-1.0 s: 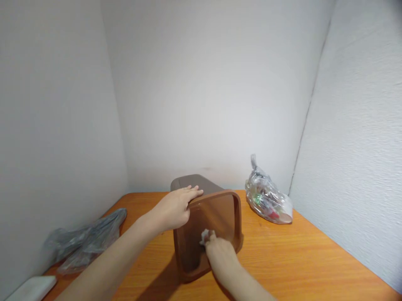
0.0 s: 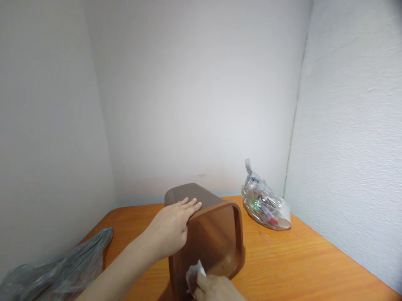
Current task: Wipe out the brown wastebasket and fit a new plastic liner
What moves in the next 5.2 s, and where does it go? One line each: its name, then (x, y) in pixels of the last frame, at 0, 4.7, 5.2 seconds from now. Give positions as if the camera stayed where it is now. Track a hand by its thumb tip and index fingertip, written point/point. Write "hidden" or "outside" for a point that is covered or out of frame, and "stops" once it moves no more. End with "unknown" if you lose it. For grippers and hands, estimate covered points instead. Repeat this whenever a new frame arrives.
brown plastic wastebasket: (204, 240) (192, 217) (192, 217)
translucent gray plastic liner: (63, 272) (189, 145) (199, 150)
left hand: (179, 226)/(200, 205) (115, 114)/(120, 119) (175, 140)/(173, 139)
right hand: (199, 291)/(195, 285) (234, 111)/(235, 116) (227, 127)/(230, 130)

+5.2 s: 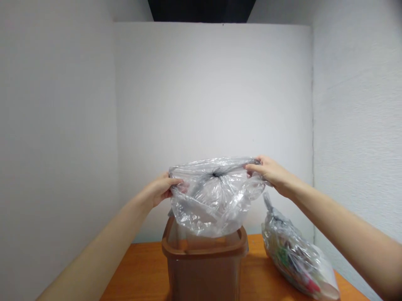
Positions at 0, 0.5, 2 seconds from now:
translucent gray plastic liner: (214, 194) (218, 221) (212, 239)
left hand: (187, 181)/(184, 178) (175, 206)/(170, 204) (163, 242)/(158, 245)

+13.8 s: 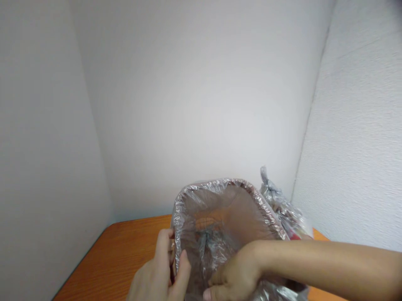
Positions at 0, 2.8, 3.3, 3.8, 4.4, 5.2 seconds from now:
translucent gray plastic liner: (225, 240) (220, 214) (216, 217) stops

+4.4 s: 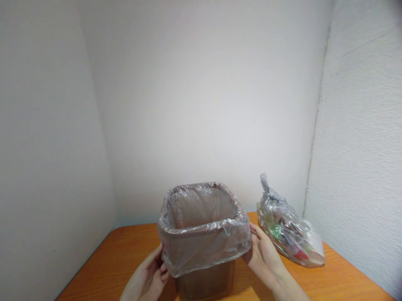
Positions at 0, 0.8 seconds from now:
left hand: (166, 252)/(166, 249) (150, 209)/(148, 208)
right hand: (242, 225)/(239, 225) (249, 199)/(244, 199)

